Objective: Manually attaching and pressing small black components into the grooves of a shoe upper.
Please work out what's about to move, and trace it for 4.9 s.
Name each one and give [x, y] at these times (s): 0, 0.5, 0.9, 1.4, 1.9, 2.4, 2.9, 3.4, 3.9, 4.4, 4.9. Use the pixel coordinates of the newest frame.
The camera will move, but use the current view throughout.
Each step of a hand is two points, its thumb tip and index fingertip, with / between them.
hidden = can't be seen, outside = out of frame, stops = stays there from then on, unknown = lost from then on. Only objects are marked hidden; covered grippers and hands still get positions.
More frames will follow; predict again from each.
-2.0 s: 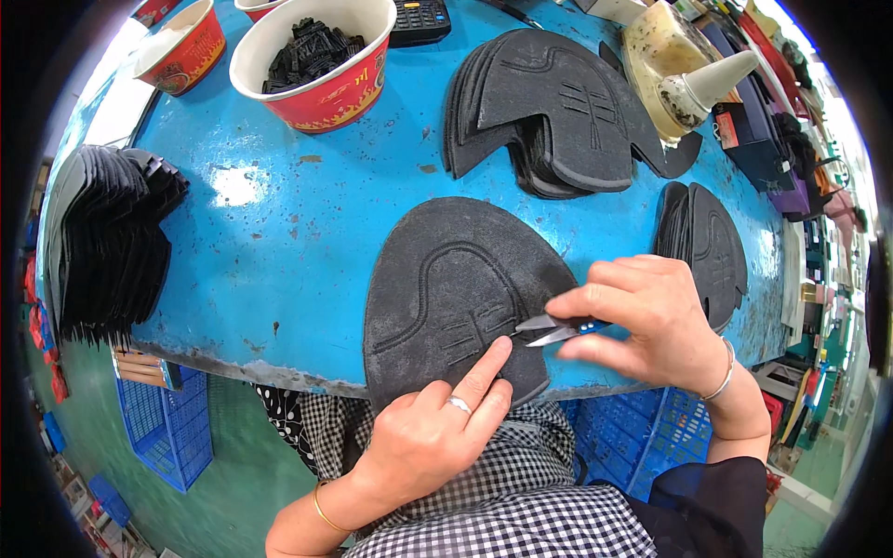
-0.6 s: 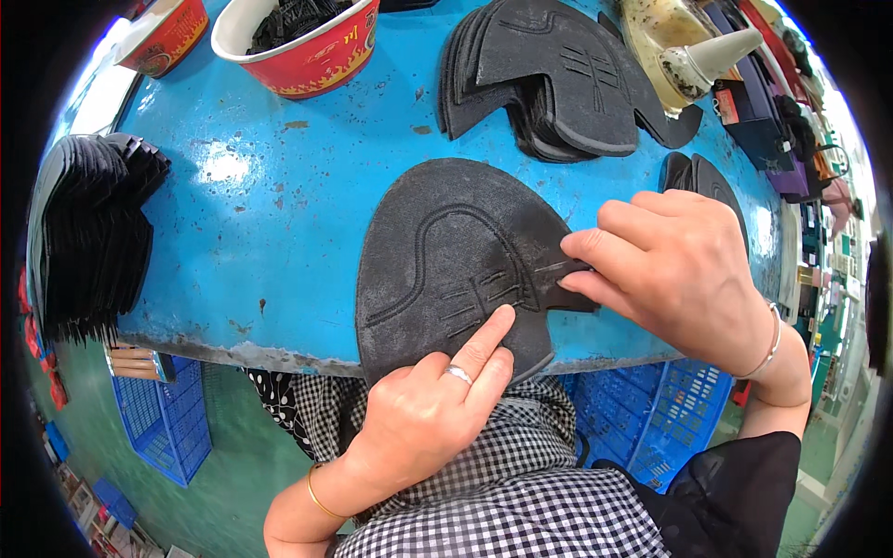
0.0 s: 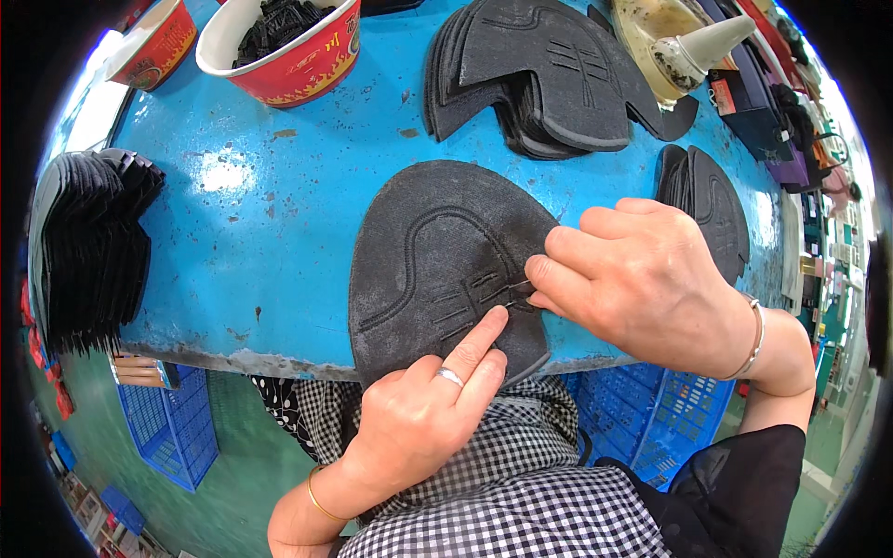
black shoe upper: [452, 273] [452, 273] [452, 273] [452, 273] [452, 273] [452, 273] [452, 273] [456, 252] [570, 49] [560, 57] [560, 57]
black shoe upper: [720, 209] [720, 209] [720, 209] [720, 209] [720, 209] [720, 209] [720, 209] [720, 209] [720, 209] [720, 209] [711, 234]
blue thread snips: [527, 287] [554, 262] [524, 280] [612, 204] [612, 221] stops
bunch of small black strips: hidden hidden hidden [473, 367] [299, 320] [310, 319] [317, 316] [316, 314] [316, 314] [315, 316] [302, 315]
left hand: [468, 378]/[478, 364] [463, 373]/[476, 360] [463, 371]/[478, 357] [460, 358]/[475, 352] [312, 308]/[316, 303] [327, 306]/[327, 299] [337, 303]/[331, 297] [339, 299]/[333, 293] [335, 299]/[329, 293] [334, 303]/[332, 287] [311, 311]/[312, 281]
right hand: [563, 296]/[568, 278] [570, 279]/[581, 244] [527, 290]/[522, 261] [607, 225]/[610, 195] [572, 266]/[593, 270] [564, 441]/[548, 427] [532, 398]/[548, 388] [522, 257]/[552, 192] [651, 67]/[633, 35] [703, 185]/[713, 140] [708, 220]/[726, 190]

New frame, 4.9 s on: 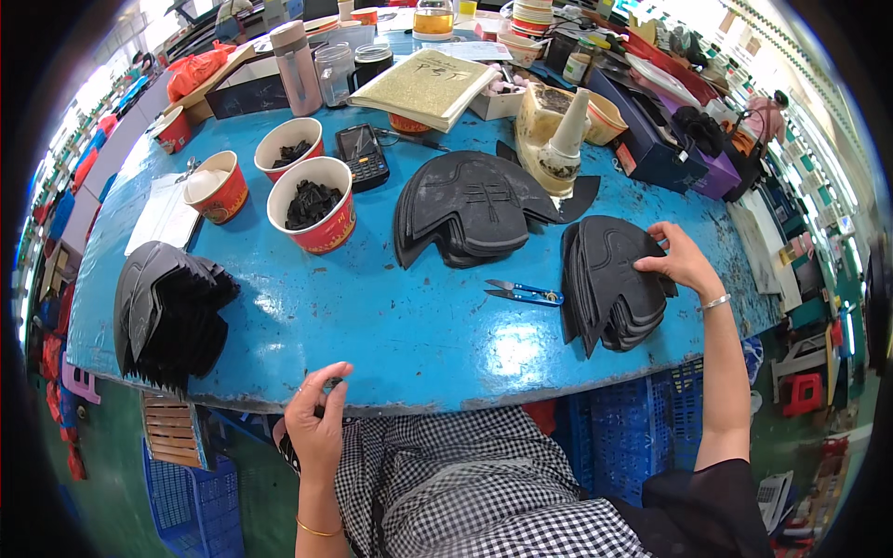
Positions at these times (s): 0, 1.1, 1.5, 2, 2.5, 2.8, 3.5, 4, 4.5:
black shoe upper: [624, 272] [437, 348] stops
bunch of small black strips: [332, 384] [416, 503] [434, 493] [445, 497] [438, 493] [435, 487] [392, 483] [404, 492] [435, 484]
left hand: [338, 382]/[339, 362] [432, 516]/[422, 497] [441, 498]/[428, 484] [453, 503]/[443, 487] [446, 500]/[437, 482] [440, 495]/[432, 477] [402, 491]/[391, 481] [419, 485]/[403, 474] [449, 491]/[440, 478]
right hand: [638, 265]/[650, 232] [455, 375]/[447, 359] [438, 495]/[425, 486] [453, 496]/[444, 485] [446, 485]/[440, 480] [447, 481]/[435, 479] [451, 467]/[439, 460] [441, 479]/[439, 473] [448, 478]/[444, 471]

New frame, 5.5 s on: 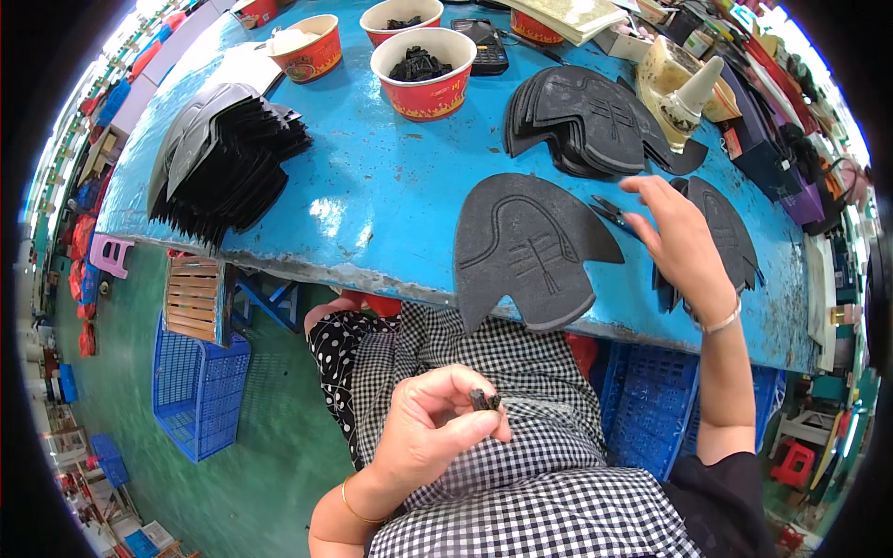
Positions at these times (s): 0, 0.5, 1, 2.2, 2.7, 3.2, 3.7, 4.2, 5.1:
black shoe upper: [529, 250] [529, 250] [529, 250] [529, 250] [529, 250] [529, 250] [529, 250] [472, 262] [524, 237]
blue thread snips: [618, 218] [622, 215] [591, 374] [533, 420] [553, 401] [640, 202] [631, 215] stops
bunch of small black strips: [484, 400] [483, 413] [488, 435] [483, 443] [481, 435] [468, 415] [478, 364] [489, 343] [481, 337]
left hand: [488, 419]/[483, 407] [481, 425]/[483, 409] [497, 452]/[499, 427] [489, 452]/[480, 446] [497, 445]/[495, 420] [482, 425]/[483, 409] [490, 376]/[492, 357] [502, 357]/[505, 335] [495, 351]/[495, 329]
right hand: [631, 211]/[628, 186] [633, 230]/[639, 208] [585, 394]/[564, 340] [528, 449]/[528, 398] [544, 427]/[553, 395] [637, 223]/[641, 185] [619, 248]/[627, 201] [547, 316]/[547, 299] [567, 250]/[572, 222]

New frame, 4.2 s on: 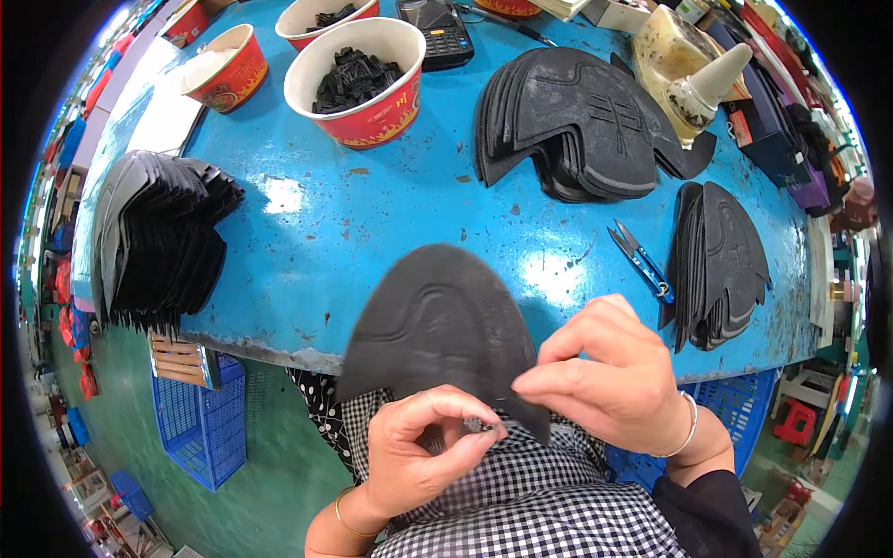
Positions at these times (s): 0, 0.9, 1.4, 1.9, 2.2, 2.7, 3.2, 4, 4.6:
black shoe upper: [446, 342] [507, 299] [507, 299] [507, 299] [507, 299] [507, 299] [502, 298] [476, 316] [476, 316]
bunch of small black strips: [476, 424] [466, 423] [488, 426] [493, 419] [461, 415] hidden hidden hidden hidden
thin black strip: hidden hidden hidden [526, 410] [563, 308] [556, 323] [555, 310] [548, 350] [516, 347]
left hand: [490, 434]/[492, 417] [482, 434]/[480, 417] [500, 430]/[498, 409] [504, 422]/[504, 403] [473, 411]/[470, 397] [498, 426]/[510, 414] [502, 398]/[509, 393] [479, 454]/[483, 446] [477, 410]/[488, 402]
right hand: [537, 393]/[537, 382] [560, 308]/[567, 278] [519, 431]/[520, 412] [539, 411]/[538, 399] [587, 308]/[591, 303] [566, 333]/[571, 324] [572, 315]/[577, 307] [567, 356]/[574, 347] [532, 350]/[542, 345]

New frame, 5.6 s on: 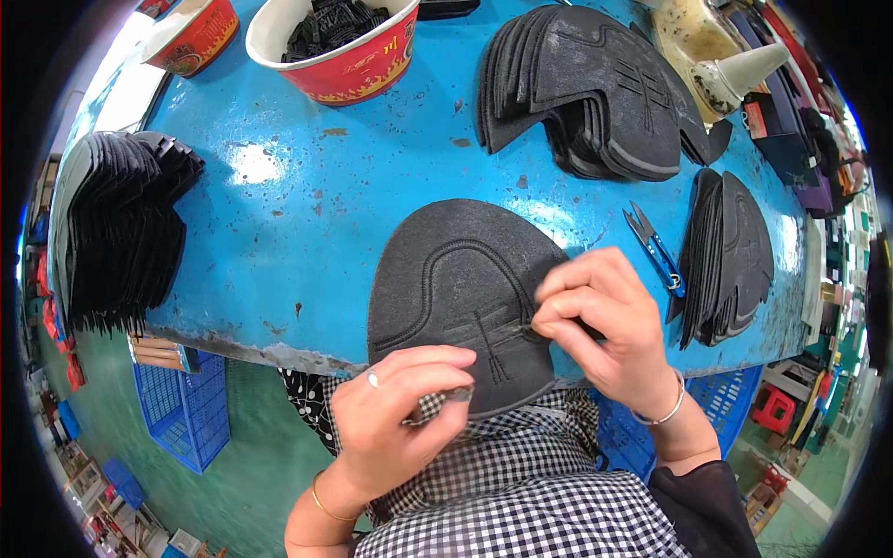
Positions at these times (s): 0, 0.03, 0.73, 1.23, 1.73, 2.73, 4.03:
bunch of small black strips: [458, 393] [464, 393] [467, 407] [468, 418] [446, 416] hidden [419, 424]
left hand: [462, 395]/[470, 377] [458, 389]/[466, 371] [457, 384]/[474, 374] [472, 422]/[475, 401] [438, 414]/[437, 404] [438, 398]/[441, 391] [426, 415]/[422, 408]
right hand: [535, 342]/[543, 331] [536, 326]/[544, 315] [527, 322]/[548, 315] [496, 420]/[497, 404] [475, 419]/[470, 393] [495, 339]/[504, 333] [501, 362]/[509, 350]

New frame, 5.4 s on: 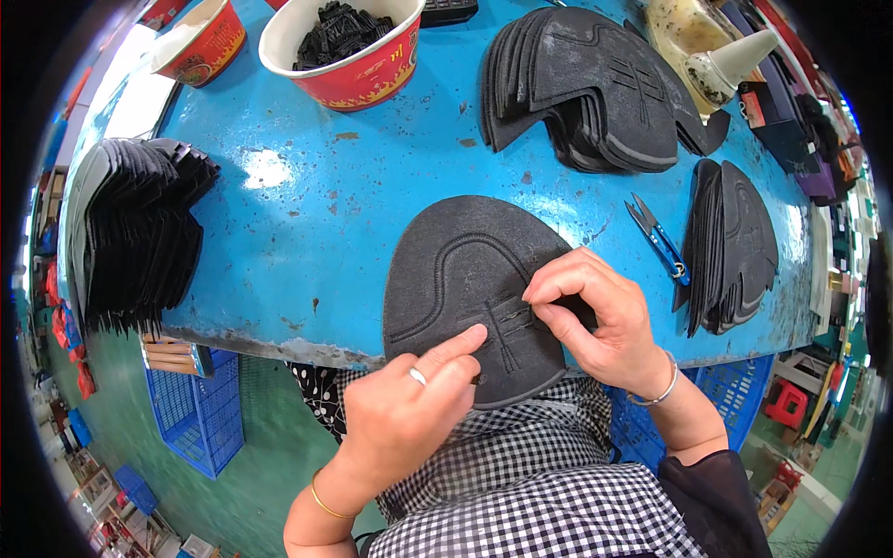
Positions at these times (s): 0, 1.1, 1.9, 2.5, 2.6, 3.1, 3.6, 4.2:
bunch of small black strips: hidden [411, 361] [485, 436] [484, 424] [482, 423] [484, 432] [469, 425] [454, 375]
left hand: [456, 375]/[462, 373] [395, 379]/[426, 344] [489, 451]/[494, 417] [484, 428]/[493, 400] [480, 423]/[488, 400] [488, 437]/[490, 419] [480, 434]/[475, 416] [444, 372]/[448, 365]
right hand: [538, 311]/[539, 302] [500, 398]/[502, 373] [508, 449]/[505, 422] [501, 440]/[506, 419] [497, 429]/[499, 412] [502, 426]/[492, 415] [501, 424]/[491, 412] [487, 316]/[493, 304]

